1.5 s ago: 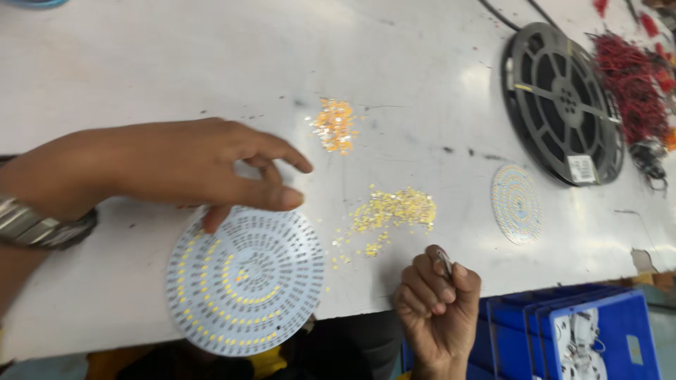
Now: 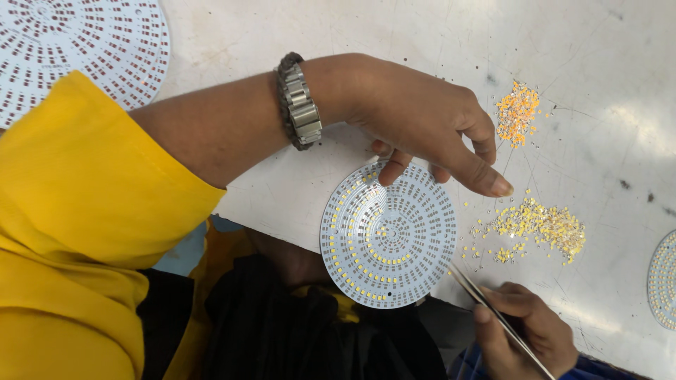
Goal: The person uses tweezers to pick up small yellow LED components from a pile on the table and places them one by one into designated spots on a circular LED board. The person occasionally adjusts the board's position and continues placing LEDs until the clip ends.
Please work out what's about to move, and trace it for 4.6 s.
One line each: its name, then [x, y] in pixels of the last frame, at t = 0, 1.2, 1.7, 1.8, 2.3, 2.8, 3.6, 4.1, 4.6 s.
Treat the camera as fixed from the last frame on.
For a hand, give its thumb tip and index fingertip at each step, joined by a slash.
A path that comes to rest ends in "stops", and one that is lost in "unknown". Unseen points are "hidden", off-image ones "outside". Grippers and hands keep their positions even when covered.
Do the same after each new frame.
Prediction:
metal tweezers: [503, 322] [521, 338] [523, 337] [520, 333] [520, 331] [530, 334] [524, 331] [480, 339] [462, 367]
tiny yellow LED chip: hidden hidden hidden hidden hidden [485, 255] [475, 255] [415, 271] hidden
left hand: [498, 203]/[462, 178] [508, 204]/[483, 163] [516, 202]/[489, 163] [510, 200]/[486, 160] [512, 202]/[490, 161] [509, 200]/[491, 159] [511, 206]/[494, 160] [500, 200]/[479, 157] [498, 194]/[472, 168]
right hand: [483, 302]/[493, 295] [496, 314]/[507, 307] [502, 308]/[513, 308] [499, 305]/[511, 305] [498, 300]/[509, 301] [513, 301]/[522, 303] [504, 301]/[511, 302] [451, 315]/[465, 308] [451, 340]/[460, 343]

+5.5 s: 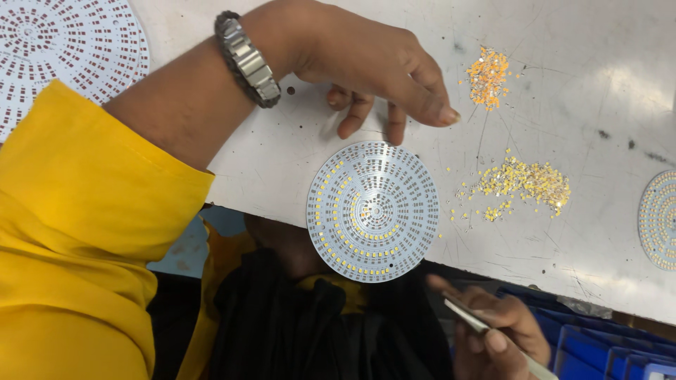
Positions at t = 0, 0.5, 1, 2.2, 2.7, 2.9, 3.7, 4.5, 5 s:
round LED board partly filled with yellow LEDs: [373, 212] [375, 198] [388, 195] [388, 195] [388, 195] [388, 195] [388, 195] [390, 213] [391, 180]
metal tweezers: [501, 340] [505, 280] [489, 282] [514, 263] [513, 259] [505, 257] [472, 295] [433, 293] [428, 308]
tiny yellow LED chip: hidden hidden hidden hidden [452, 210] [452, 210] [424, 232] [393, 226] [393, 241]
left hand: [443, 129]/[429, 112] [404, 80]/[389, 64] [417, 65]/[401, 56] [421, 88]/[407, 74] [419, 87]/[410, 73] [422, 89]/[412, 69] [432, 95]/[424, 83] [423, 110]/[404, 101] [426, 128]/[408, 120]
right hand: [494, 333]/[482, 322] [521, 284]/[499, 286] [467, 271]/[468, 266] [484, 251]/[491, 241] [488, 243]/[496, 237] [479, 244]/[491, 242] [453, 270]/[459, 272] [414, 266]/[426, 270] [411, 281]/[422, 279]

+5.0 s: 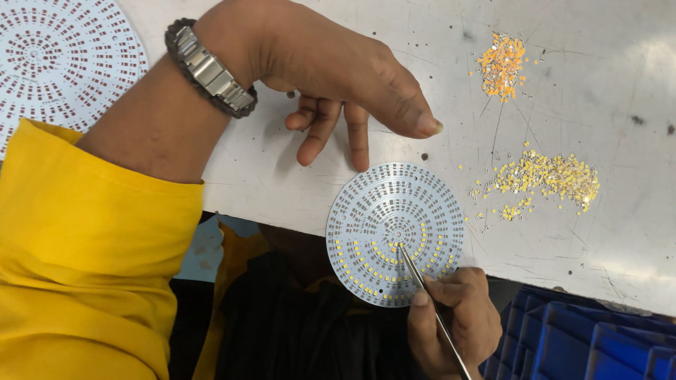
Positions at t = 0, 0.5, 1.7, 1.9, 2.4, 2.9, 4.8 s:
metal tweezers: [436, 315] [459, 332] [513, 310] [516, 309] [517, 310] [487, 274] [428, 268]
tiny yellow LED chip: hidden hidden [452, 251] [452, 251] [459, 250] [422, 220] hidden
left hand: [425, 135]/[411, 121] [425, 133]/[409, 121] [418, 59]/[426, 22] [427, 73]/[432, 34] [428, 77]/[427, 63] [443, 87]/[438, 75] unknown
right hand: [419, 287]/[431, 285] [435, 295]/[446, 293] [490, 290]/[500, 287] [489, 287]/[503, 284] [489, 282]/[503, 283] [458, 257]/[470, 251] [407, 258]/[419, 241]

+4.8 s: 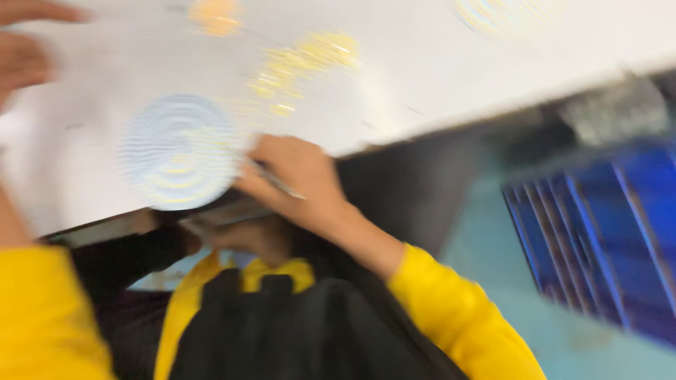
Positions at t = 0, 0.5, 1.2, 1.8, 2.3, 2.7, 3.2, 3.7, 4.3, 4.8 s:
metal tweezers: [275, 179] [340, 158] [317, 151] [330, 141] [368, 130] [358, 132] [358, 132] [364, 127] [324, 142] [311, 124]
tiny yellow LED chip: hidden hidden hidden hidden hidden hidden hidden [316, 113] [276, 148] [266, 140]
right hand: [239, 179]/[252, 162] [319, 153]/[323, 146] [302, 152]/[304, 141] [313, 137]/[320, 129] [350, 124]/[358, 118] [340, 128]/[349, 120] [340, 128]/[346, 118] [346, 128]/[351, 116] [307, 148]/[311, 137] [296, 139]/[295, 123]

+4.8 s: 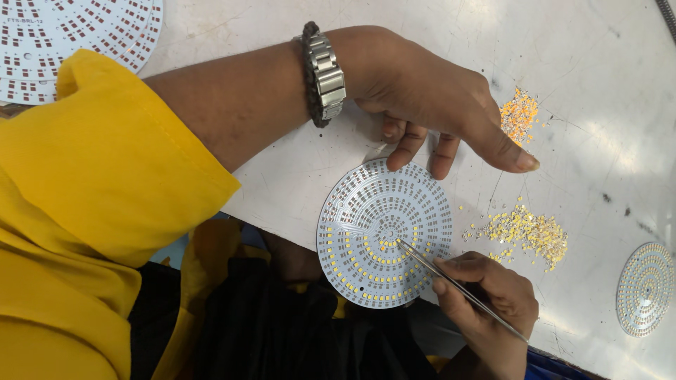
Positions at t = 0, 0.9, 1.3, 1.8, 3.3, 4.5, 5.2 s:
round LED board partly filled with yellow LEDs: [384, 233] [384, 233] [384, 233] [384, 233] [384, 233] [378, 279] [385, 266]
metal tweezers: [465, 291] [487, 267] [465, 288] [466, 288] [522, 311] [500, 281] [496, 283]
tiny yellow LED chip: hidden [443, 208] [402, 237] [386, 252] hidden hidden hidden
left hand: [516, 166]/[466, 149] [475, 170]/[441, 164] [484, 175]/[442, 169] [249, 229]/[248, 214] [487, 153]/[464, 154] [304, 265]/[332, 264] [311, 241]/[334, 248]
right hand: [435, 280]/[444, 266] [467, 251]/[474, 246] [435, 274]/[451, 265] [434, 288]/[441, 268] [516, 290]/[510, 289] [492, 262]/[495, 252] [488, 265]/[493, 253]

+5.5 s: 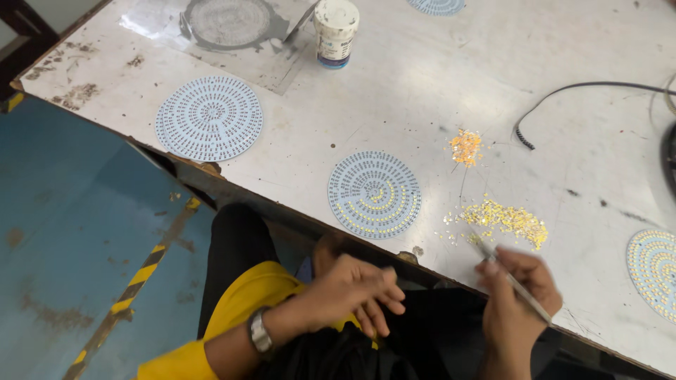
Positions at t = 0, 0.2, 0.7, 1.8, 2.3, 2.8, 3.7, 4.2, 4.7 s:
metal tweezers: [511, 280] [457, 327] [432, 368] [542, 343] [539, 275] [531, 275] [548, 313] [517, 254] [496, 229]
left hand: [386, 266]/[399, 286] [391, 302]/[406, 268] [383, 358]/[374, 344] outside/[367, 373] unknown
right hand: [488, 267]/[497, 257] [446, 328]/[452, 316] [416, 369]/[420, 349] [541, 341]/[528, 322] [530, 259]/[529, 250] [524, 263]/[526, 248] [551, 283]/[545, 264] [510, 231]/[513, 219] [486, 205]/[494, 195]

